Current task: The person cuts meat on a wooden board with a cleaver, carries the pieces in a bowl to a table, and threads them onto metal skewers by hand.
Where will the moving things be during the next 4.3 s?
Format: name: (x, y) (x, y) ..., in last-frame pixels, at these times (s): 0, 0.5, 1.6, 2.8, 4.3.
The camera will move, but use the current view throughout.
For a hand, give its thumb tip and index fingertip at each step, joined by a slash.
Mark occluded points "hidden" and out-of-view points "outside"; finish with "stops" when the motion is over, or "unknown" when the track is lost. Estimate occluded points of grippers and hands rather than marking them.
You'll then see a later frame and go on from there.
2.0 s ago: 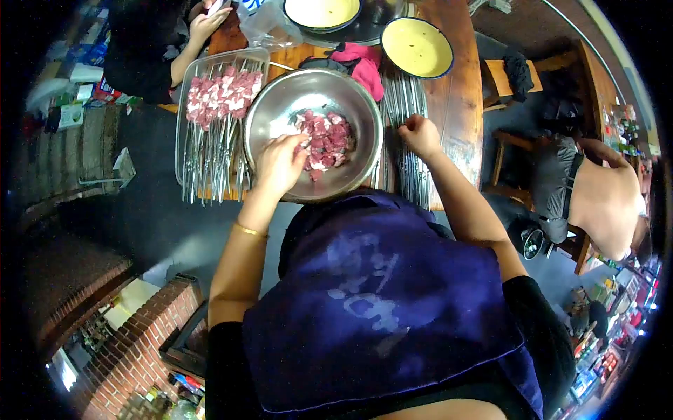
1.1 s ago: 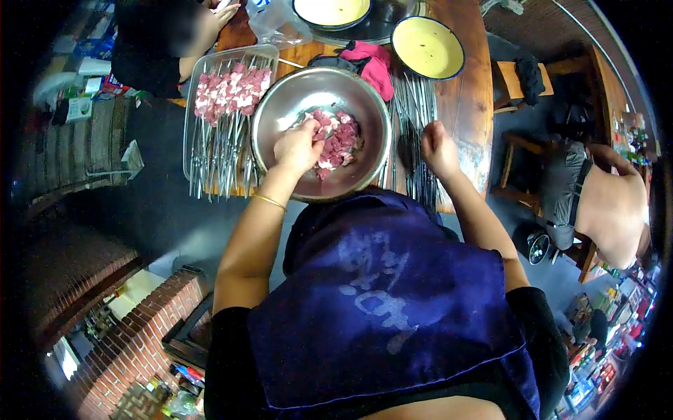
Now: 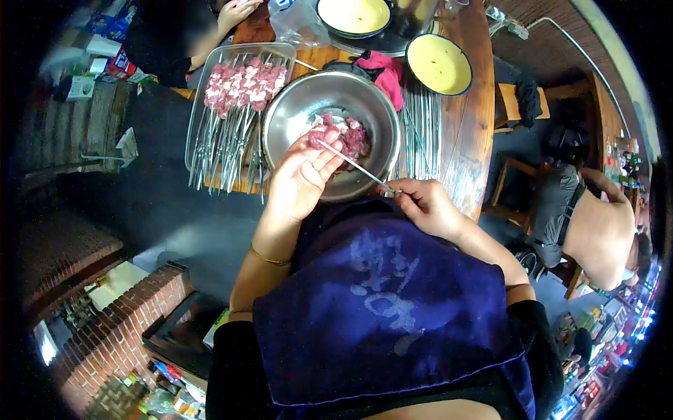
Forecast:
flat metal skewer: (360, 168) (352, 168) (384, 146) (387, 159) (362, 158)
red meat chunk: (317, 140) (307, 138) (391, 156) (393, 168) (379, 173)
left hand: (309, 146)/(318, 126) (293, 135)/(302, 126) (360, 159)/(358, 141) (333, 140)/(332, 135) (302, 115)/(312, 108)
right hand: (398, 197)/(384, 188) (396, 200)/(383, 191) (414, 189)/(406, 183) (414, 199)/(404, 189) (405, 202)/(394, 188)

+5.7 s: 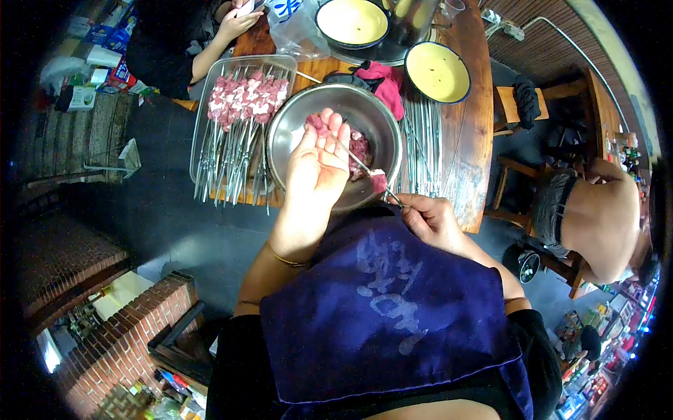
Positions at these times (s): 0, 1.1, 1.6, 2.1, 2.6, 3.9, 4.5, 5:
flat metal skewer: (366, 168) (370, 159) (363, 163) (363, 171) (371, 161) (421, 169) (370, 166) (366, 171)
red meat chunk: (380, 183) (380, 171) (374, 174) (376, 183) (371, 156) (421, 172) (385, 179) (378, 181)
red meat chunk: (317, 124) (324, 110) (311, 118) (312, 130) (357, 139) (415, 157) (368, 164) (361, 166)
white fatty meat piece: hidden hidden hidden hidden hidden (318, 137) (315, 124) (311, 122)
left hand: (304, 125)/(317, 114) (315, 118)/(329, 108) (294, 118)/(313, 105) (299, 125)/(316, 123) (343, 137)/(363, 132) (319, 162)/(318, 154) (300, 123)/(310, 116) (308, 125)/(308, 117)
right hand: (407, 210)/(394, 200) (401, 201)/(389, 192) (401, 203)/(390, 187) (407, 212)/(393, 195) (397, 184)/(382, 176) (434, 203)/(425, 194) (415, 208)/(400, 197) (406, 208)/(393, 196)

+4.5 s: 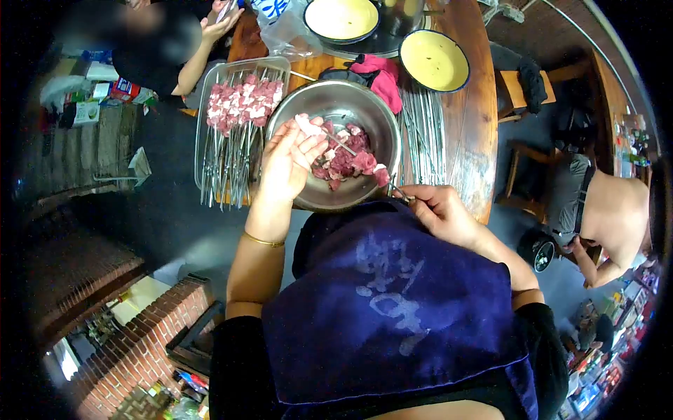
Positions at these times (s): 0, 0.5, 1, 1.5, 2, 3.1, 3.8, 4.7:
flat metal skewer: (366, 164) (362, 169) (360, 168) (358, 166) (356, 166) (435, 153) (426, 162) (366, 162)
red meat chunk: (382, 176) (374, 179) (373, 179) (372, 177) (367, 174) (438, 157) (428, 168) (381, 173)
red meat chunk: (364, 162) (356, 165) (356, 164) (355, 162) (350, 158) (430, 141) (420, 152) (367, 161)
white fatty meat piece: (307, 125) (302, 124) (325, 134) (317, 134) (335, 142) (421, 126) (411, 138) (352, 147)
left hand: (292, 125)/(302, 118) (298, 127)/(298, 119) (317, 132)/(318, 118) (299, 124)/(312, 119) (322, 130)/(328, 127) (298, 153)/(303, 143) (326, 128)/(327, 127) (306, 110)/(317, 103)
right hand: (414, 204)/(398, 194) (404, 205)/(391, 193) (403, 206)/(388, 191) (405, 204)/(390, 190) (396, 201)/(382, 187) (448, 182)/(436, 174) (441, 195)/(430, 184) (407, 198)/(393, 189)

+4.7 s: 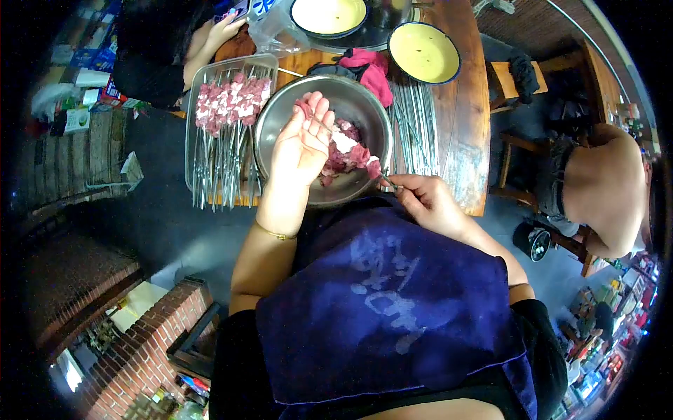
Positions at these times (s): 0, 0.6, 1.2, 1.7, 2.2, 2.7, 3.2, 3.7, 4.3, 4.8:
flat metal skewer: (357, 156) (357, 154) (352, 139) (340, 138) (341, 123) (199, 133) hidden hidden hidden hidden
red meat chunk: (373, 168) (371, 166) (366, 150) (349, 146) (349, 131) hidden hidden hidden hidden hidden
red meat chunk: (359, 155) (357, 153) (352, 137) (337, 133) (335, 113) hidden hidden hidden hidden hidden
white fatty meat piece: (343, 142) (341, 140) (340, 123) (324, 119) (319, 98) hidden hidden hidden hidden hidden
red meat chunk: (304, 108) (308, 111) (327, 112) (307, 106) (302, 82) hidden hidden hidden hidden hidden
left hand: (294, 106)/(305, 99) (299, 110)/(311, 102) (313, 112)/(335, 106) (317, 118)/(327, 106) (325, 127)/(364, 114) (203, 136)/(206, 131) (277, 131)/(264, 106) (294, 156)/(284, 133) (301, 171)/(299, 163) (319, 182)/(321, 177)
right hand: (400, 192)/(386, 183) (399, 191)/(386, 178) (389, 179)/(376, 169) (386, 181)/(375, 175) (377, 169)/(369, 161) (421, 159)/(420, 154) (418, 147)/(420, 146) (396, 144)/(398, 144) (407, 141)/(402, 140) (432, 185)/(426, 182)

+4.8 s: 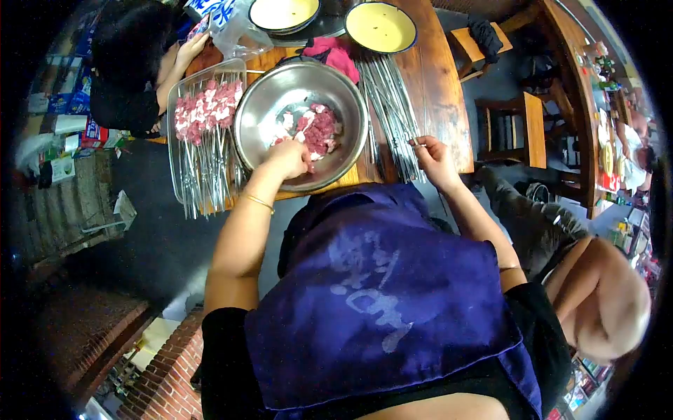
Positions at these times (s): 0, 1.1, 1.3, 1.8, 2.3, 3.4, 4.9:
flat metal skewer: (400, 118) (339, 144) (332, 143) (327, 142) (312, 137) (360, 135) (329, 140)
red meat chunk: (308, 166) (270, 113) (264, 111) (265, 115) (297, 130) (346, 121) (320, 136)
white fatty meat piece: hidden hidden hidden hidden hidden (293, 121) (267, 104)
left hand: (304, 167)/(306, 163) (261, 112)/(269, 109) (255, 112)/(265, 108) (259, 115)/(270, 113) (285, 120)/(294, 118) (284, 122)/(290, 116) (254, 106)/(269, 97)
right hand: (414, 146)/(409, 145) (401, 182)/(383, 174) (395, 180)/(377, 172) (389, 177)/(373, 162) (359, 168)/(345, 156) (399, 163)/(386, 160) (386, 175)/(369, 162)

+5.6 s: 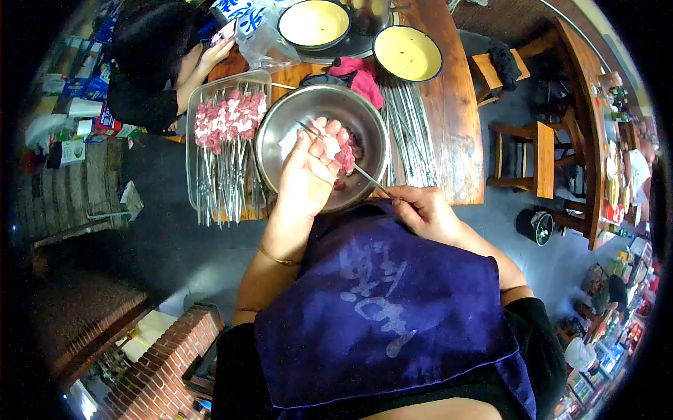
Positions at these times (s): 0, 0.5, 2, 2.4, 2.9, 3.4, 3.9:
flat metal skewer: (351, 164) (351, 166) (350, 166) (350, 168) (350, 161) (363, 153) (422, 158)
red meat chunk: (345, 159) (350, 165) (344, 164) (343, 165) (345, 154) (355, 143) (416, 142)
white fatty meat piece: (330, 146) (337, 155) (328, 151) (328, 152) (333, 146) (343, 133) (410, 129)
left hand: (302, 133)/(322, 122) (297, 135)/(306, 122) (285, 127)/(297, 124) (287, 128)/(298, 124) (316, 133)/(331, 129) (322, 138)/(340, 122) (335, 142)/(337, 135)
right hand: (396, 203)/(382, 191) (403, 205)/(390, 194) (400, 203)/(386, 192) (398, 205)/(383, 192) (392, 201)/(381, 187) (396, 189)/(380, 180) (437, 191)/(426, 181)

